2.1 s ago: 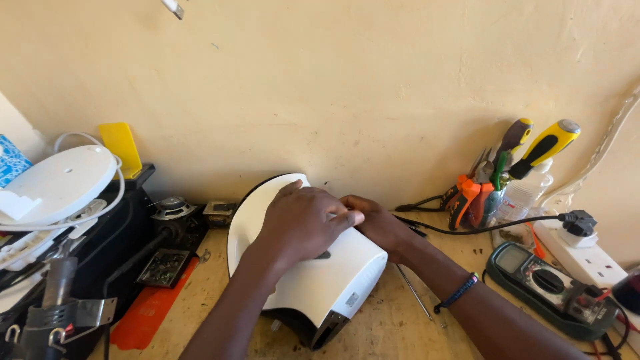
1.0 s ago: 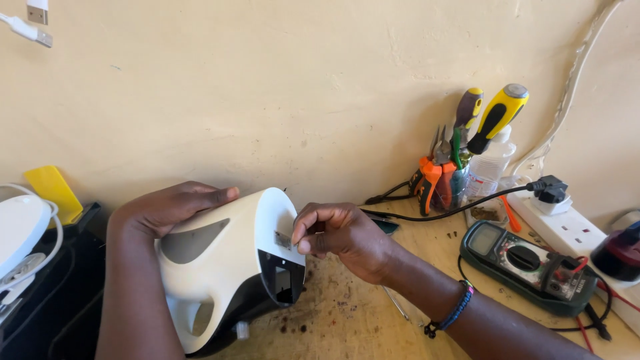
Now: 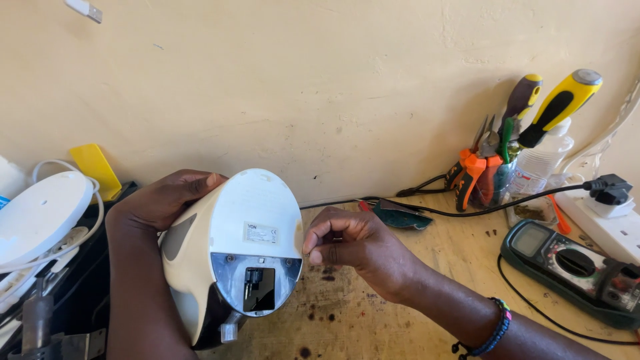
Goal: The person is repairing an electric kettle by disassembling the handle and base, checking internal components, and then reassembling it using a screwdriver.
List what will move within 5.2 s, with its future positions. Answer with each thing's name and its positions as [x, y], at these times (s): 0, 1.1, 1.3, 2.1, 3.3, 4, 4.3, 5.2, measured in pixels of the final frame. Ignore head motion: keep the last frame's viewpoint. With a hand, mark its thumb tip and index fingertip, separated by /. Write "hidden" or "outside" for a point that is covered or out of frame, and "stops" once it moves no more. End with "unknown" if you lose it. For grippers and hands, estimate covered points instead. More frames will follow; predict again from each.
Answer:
white and black electric kettle: [228, 260] [234, 258] [240, 257] [266, 251] [279, 248] [279, 244] [279, 244] [276, 248]
red-handled screwdriver: [364, 207] [364, 207] [364, 207] [364, 207] [426, 207] [422, 216] [421, 218] [416, 225]
left hand: [218, 180]/[239, 196] [226, 177]/[233, 204] [232, 178]/[246, 198] [276, 185]/[275, 208] [304, 184]/[287, 207] [309, 184]/[288, 206] [310, 182]/[287, 206] [304, 187]/[285, 208]
right hand: [308, 257]/[310, 250] [302, 262]/[301, 255] [301, 266]/[302, 255] [344, 255]/[344, 241] [441, 180]/[431, 143] [452, 201]/[463, 185] [451, 202]/[460, 186] [447, 211]/[453, 198]

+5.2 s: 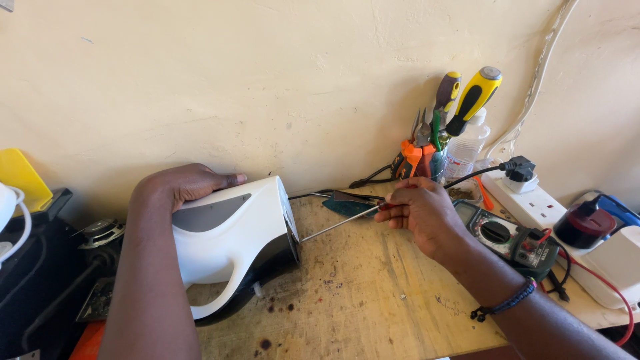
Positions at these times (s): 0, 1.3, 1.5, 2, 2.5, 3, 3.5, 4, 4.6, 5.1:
red-handled screwdriver: [364, 213] [362, 223] [361, 215] [363, 223] [361, 220] [359, 221] [403, 170] [462, 166] [422, 164] [417, 165]
left hand: [256, 183]/[238, 206] [250, 184]/[231, 203] [252, 183]/[231, 202] [253, 185]/[231, 201] [248, 183]/[229, 199] [248, 184]/[229, 200] [245, 181]/[224, 212] stops
right hand: [391, 198]/[397, 186] [386, 191]/[382, 200] [380, 201]/[370, 194] [384, 190]/[378, 198] [384, 194]/[374, 195] [382, 198]/[376, 199] [418, 149]/[431, 131] [463, 140]/[475, 118] [429, 143]/[437, 126] [426, 143]/[435, 126]

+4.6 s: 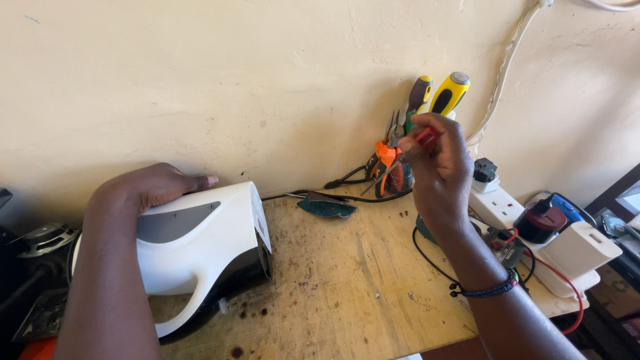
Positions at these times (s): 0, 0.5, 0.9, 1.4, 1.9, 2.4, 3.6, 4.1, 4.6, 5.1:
red-handled screwdriver: [400, 160] [395, 161] [382, 152] [354, 143] [348, 146] [356, 141] [350, 144] [350, 181] [341, 198] [340, 201]
left hand: [217, 179]/[190, 212] [218, 178]/[192, 213] [212, 175]/[215, 187] [275, 183]/[279, 171] [272, 179]/[280, 174] [270, 171]/[280, 169] [267, 178]/[272, 178] [249, 172]/[237, 193] [262, 177]/[240, 200] [258, 176]/[235, 197]
right hand: [405, 141]/[412, 124] [402, 141]/[411, 124] [398, 129]/[408, 115] [386, 121]/[394, 110] [375, 128]/[387, 116] [389, 122]/[399, 113] [376, 132]/[390, 122] [381, 156]/[391, 149] [375, 173]/[385, 167] [375, 179]/[383, 172]

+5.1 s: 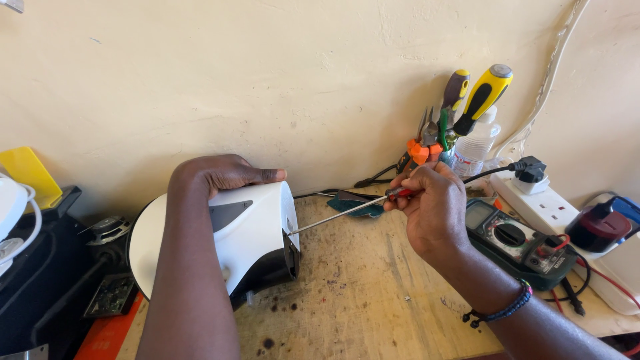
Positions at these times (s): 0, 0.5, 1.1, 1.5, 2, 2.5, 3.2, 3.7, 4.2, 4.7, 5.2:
red-handled screwdriver: [368, 204] [356, 206] [354, 213] [356, 213] [353, 212] [352, 211] [348, 211] [344, 210] stops
left hand: [287, 179]/[266, 199] [285, 181]/[263, 199] [284, 178]/[261, 197] [284, 178]/[260, 195] [287, 180]/[262, 199] [285, 179]/[260, 198] [283, 179]/[259, 198] [282, 180]/[257, 199] [281, 177]/[253, 200] [278, 171]/[256, 192] [274, 165]/[256, 188]
right hand: [404, 181]/[413, 174] [404, 183]/[405, 175] [408, 185]/[407, 176] [407, 185]/[404, 176] [405, 175]/[401, 170] [407, 174]/[402, 171] [403, 179]/[400, 169] [396, 172]/[391, 164] [386, 173]/[379, 175] [390, 176]/[380, 173] [391, 169]/[384, 177]

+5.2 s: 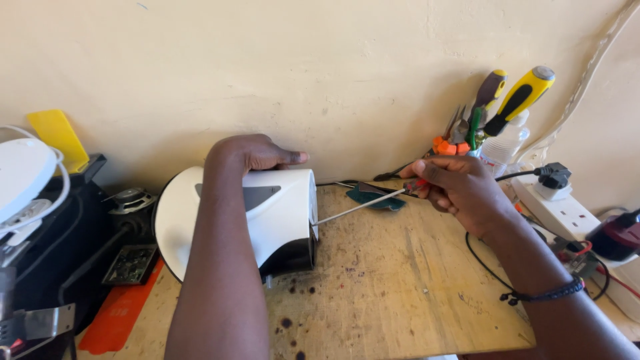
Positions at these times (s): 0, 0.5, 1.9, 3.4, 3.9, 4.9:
white and black electric kettle: [253, 226] [235, 242] [224, 231] [223, 238] [262, 240] [260, 224]
red-handled screwdriver: [385, 197] [365, 199] [354, 183] [350, 240] stops
left hand: [303, 150]/[282, 172] [271, 184]/[257, 197] [265, 180]/[242, 199] [263, 176]/[237, 190] [303, 175]/[289, 184] [248, 113]/[260, 139]
right hand: [420, 164]/[410, 171] [409, 165]/[402, 169] [388, 166]/[375, 155] [368, 207]/[355, 200] [327, 226]/[315, 181] [320, 201]/[309, 159]

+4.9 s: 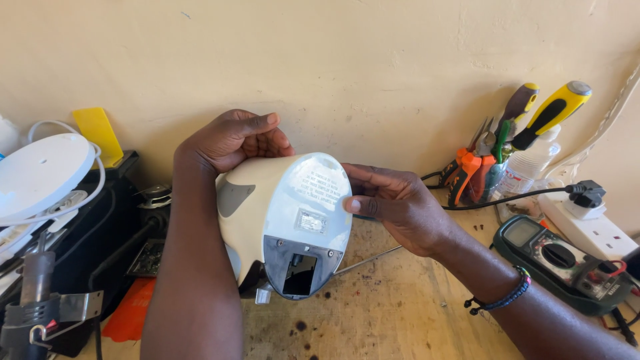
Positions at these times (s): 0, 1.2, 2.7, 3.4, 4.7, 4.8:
white and black electric kettle: [282, 225] [307, 226] [276, 185] [286, 189] [295, 211] [294, 210]
left hand: [276, 117]/[285, 142] [328, 138]/[325, 157] [258, 119]/[262, 92] [237, 95]/[272, 102] [262, 116]/[273, 107] [262, 117]/[274, 110]
right hand: [343, 206]/[333, 164] [347, 214]/[354, 163] [328, 203]/[313, 174] [342, 117]/[326, 99] [276, 216]/[246, 135] [277, 211]/[248, 139]

